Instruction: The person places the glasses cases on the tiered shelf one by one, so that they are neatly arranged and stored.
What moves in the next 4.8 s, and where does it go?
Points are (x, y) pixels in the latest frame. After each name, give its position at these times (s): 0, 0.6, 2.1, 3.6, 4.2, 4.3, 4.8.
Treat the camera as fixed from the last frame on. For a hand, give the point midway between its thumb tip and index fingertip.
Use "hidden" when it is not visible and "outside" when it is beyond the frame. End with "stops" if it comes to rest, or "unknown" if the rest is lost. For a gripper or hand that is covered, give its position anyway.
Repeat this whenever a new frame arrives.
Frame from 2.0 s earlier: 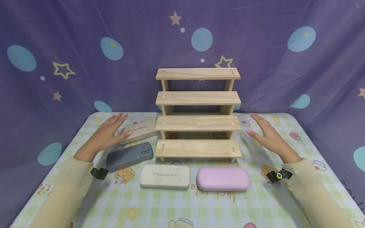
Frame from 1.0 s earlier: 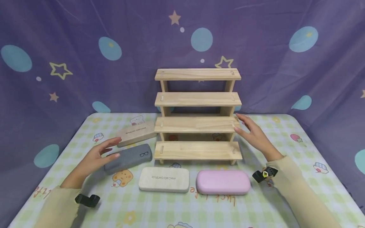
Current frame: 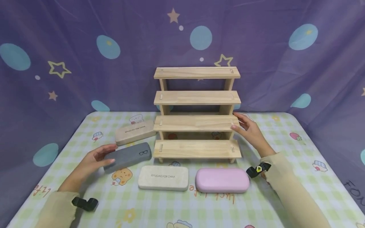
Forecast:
gray glasses case: (128, 157) (128, 156) (123, 149) (164, 115) (179, 105) (181, 104) (191, 90)
left hand: (111, 152) (114, 160) (108, 149) (147, 112) (162, 102) (163, 101) (175, 88)

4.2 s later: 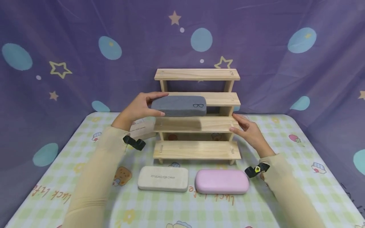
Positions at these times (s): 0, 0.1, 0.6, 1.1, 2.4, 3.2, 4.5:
gray glasses case: (179, 106) (181, 105) (192, 92) (195, 81) (197, 69) stops
left hand: (162, 103) (164, 102) (176, 89) (178, 79) (183, 66) (182, 65) (144, 95)

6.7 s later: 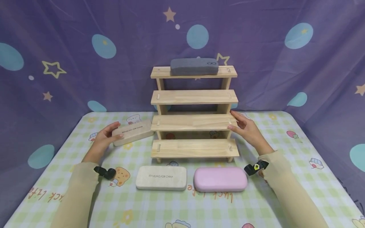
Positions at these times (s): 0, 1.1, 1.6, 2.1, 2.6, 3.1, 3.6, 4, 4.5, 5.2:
beige glasses case: (133, 133) (133, 132) (133, 133) (133, 133) (130, 128) (124, 118) (119, 106) (121, 99) (135, 97) (160, 94)
left hand: (117, 128) (119, 133) (120, 136) (120, 135) (116, 129) (108, 119) (103, 109) (104, 103) (118, 99) (143, 94)

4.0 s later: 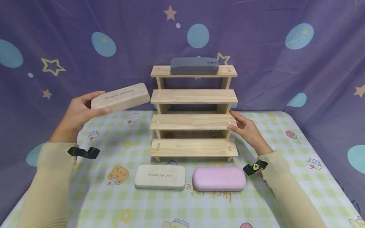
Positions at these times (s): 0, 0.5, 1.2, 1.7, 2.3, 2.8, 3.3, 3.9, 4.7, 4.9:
beige glasses case: (121, 98) (135, 96) (160, 93) (177, 92) (190, 94) (196, 94) stops
left hand: (104, 102) (118, 98) (143, 93) (160, 90) (174, 92) (181, 90) (182, 90) (182, 90) (164, 95) (159, 103)

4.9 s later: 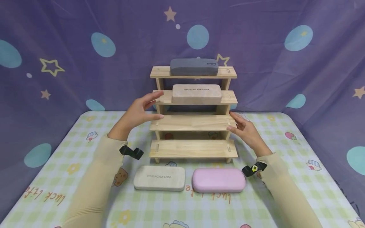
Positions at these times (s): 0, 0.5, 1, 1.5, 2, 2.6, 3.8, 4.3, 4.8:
left hand: (159, 104) (154, 129) (148, 151) (144, 164) (148, 170) (148, 175) stops

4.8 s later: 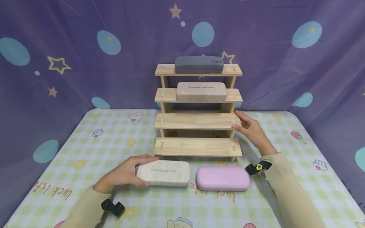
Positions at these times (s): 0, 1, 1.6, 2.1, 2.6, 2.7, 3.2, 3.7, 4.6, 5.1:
off-white glasses case: (164, 173) (168, 157) (177, 143) (187, 130) (192, 123) (193, 123) (198, 120) stops
left hand: (150, 171) (154, 155) (163, 140) (172, 128) (177, 121) (178, 120) (183, 117) (185, 117) (184, 117) (172, 117)

